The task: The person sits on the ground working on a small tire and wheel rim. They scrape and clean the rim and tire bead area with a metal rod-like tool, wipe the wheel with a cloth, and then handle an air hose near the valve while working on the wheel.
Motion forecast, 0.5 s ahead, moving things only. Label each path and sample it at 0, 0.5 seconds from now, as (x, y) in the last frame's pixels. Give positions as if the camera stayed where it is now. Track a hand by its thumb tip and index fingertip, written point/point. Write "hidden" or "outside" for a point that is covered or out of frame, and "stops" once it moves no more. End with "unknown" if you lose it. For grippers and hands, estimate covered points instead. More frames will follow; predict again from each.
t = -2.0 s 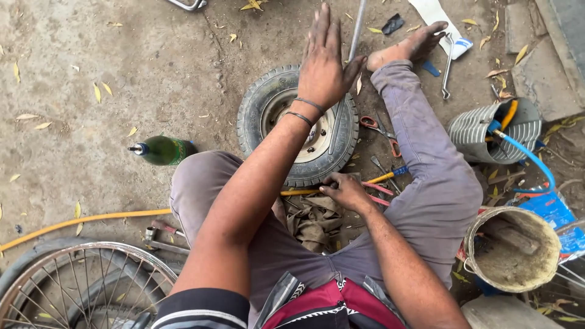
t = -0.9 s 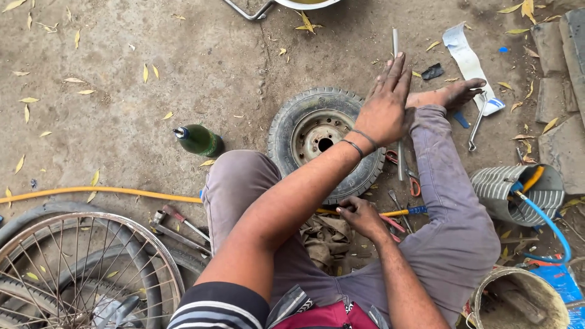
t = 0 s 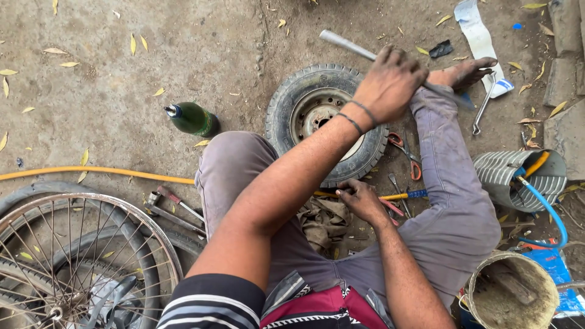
metal T-handle socket wrench: (395, 68) (403, 78)

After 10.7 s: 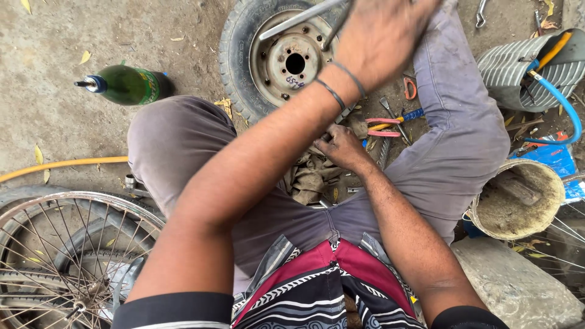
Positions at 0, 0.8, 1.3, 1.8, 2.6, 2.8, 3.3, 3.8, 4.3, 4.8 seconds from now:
metal T-handle socket wrench: (352, 2) outside outside outside outside outside outside outside outside (374, 10)
left hand: (425, 33)/outside outside outside outside outside outside outside (386, 4)/outside outside (159, 22)/(134, 2)
right hand: (313, 142)/(318, 134) (309, 142)/(314, 134) (310, 140)/(313, 131) (310, 140)/(313, 132) (308, 140)/(312, 131) (308, 139)/(312, 130) (308, 138)/(312, 129) outside (376, 69)/(381, 80) (381, 46)/(385, 47)

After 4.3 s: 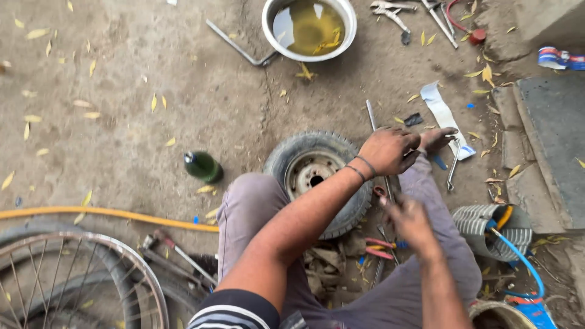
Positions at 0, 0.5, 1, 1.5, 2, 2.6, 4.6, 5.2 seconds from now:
metal T-handle socket wrench: (382, 154) (382, 166) (378, 174) (378, 162) (370, 164) (376, 166) (392, 165) (358, 187)
left hand: (411, 154)/(409, 146) (246, 140)/(236, 127) (220, 268)/(216, 264) (233, 290)/(231, 287) (373, 155)/(357, 136) (401, 152)/(398, 142) (386, 146)/(380, 150) (340, 211)/(334, 206)
right hand: (380, 202)/(382, 211) (385, 187)/(387, 188) (378, 185)/(386, 187) (379, 188)/(383, 188) (371, 215)/(367, 208) (346, 199)/(345, 200) (392, 193)/(392, 195) (382, 241)/(377, 237)

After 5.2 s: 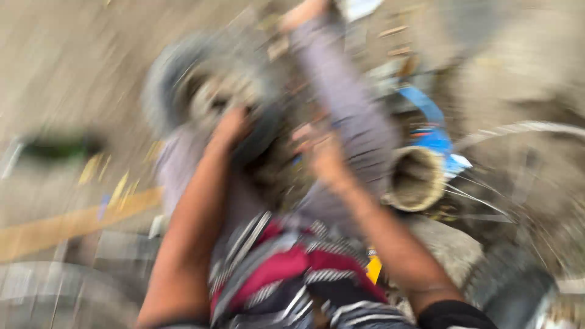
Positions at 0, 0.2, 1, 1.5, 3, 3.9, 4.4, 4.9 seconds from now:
metal T-handle socket wrench: (260, 88) (253, 100) (259, 93) (245, 107) (250, 93) (258, 93) (262, 92) (264, 92)
left hand: (254, 119)/(247, 116) (253, 112)/(249, 102) (249, 113)/(245, 103) (249, 111)/(245, 103) (255, 104)/(247, 102) (261, 103)/(254, 96) (262, 103)/(256, 96) (262, 103)/(258, 93)
right hand: (301, 139)/(295, 136) (286, 131)/(292, 135) (293, 130)/(298, 136) (279, 143)/(287, 148) unknown

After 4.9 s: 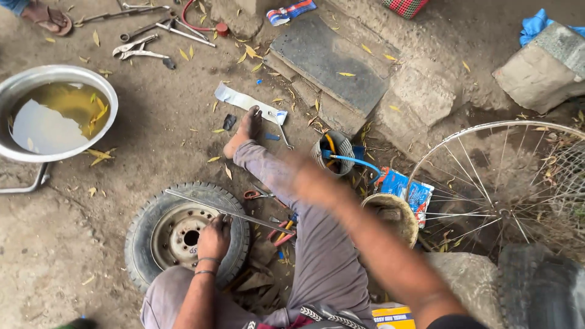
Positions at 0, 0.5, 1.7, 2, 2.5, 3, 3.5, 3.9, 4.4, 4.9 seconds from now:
left hand: (229, 222)/(224, 215) (229, 223)/(223, 217) (230, 222)/(224, 215) (229, 222)/(223, 216) (211, 206)/(204, 192) (209, 195)/(205, 191) (211, 195)/(207, 193) (218, 189)/(214, 188) (223, 190)/(216, 186) (214, 190)/(207, 185)
right hand: (278, 179)/(273, 150) (244, 241)/(247, 212) (246, 237)/(248, 212) (246, 237)/(248, 212) (243, 240)/(248, 214) (255, 211)/(248, 211) (245, 218)/(249, 211) (257, 223)/(255, 206) (258, 220)/(257, 204) (252, 226)/(251, 210)

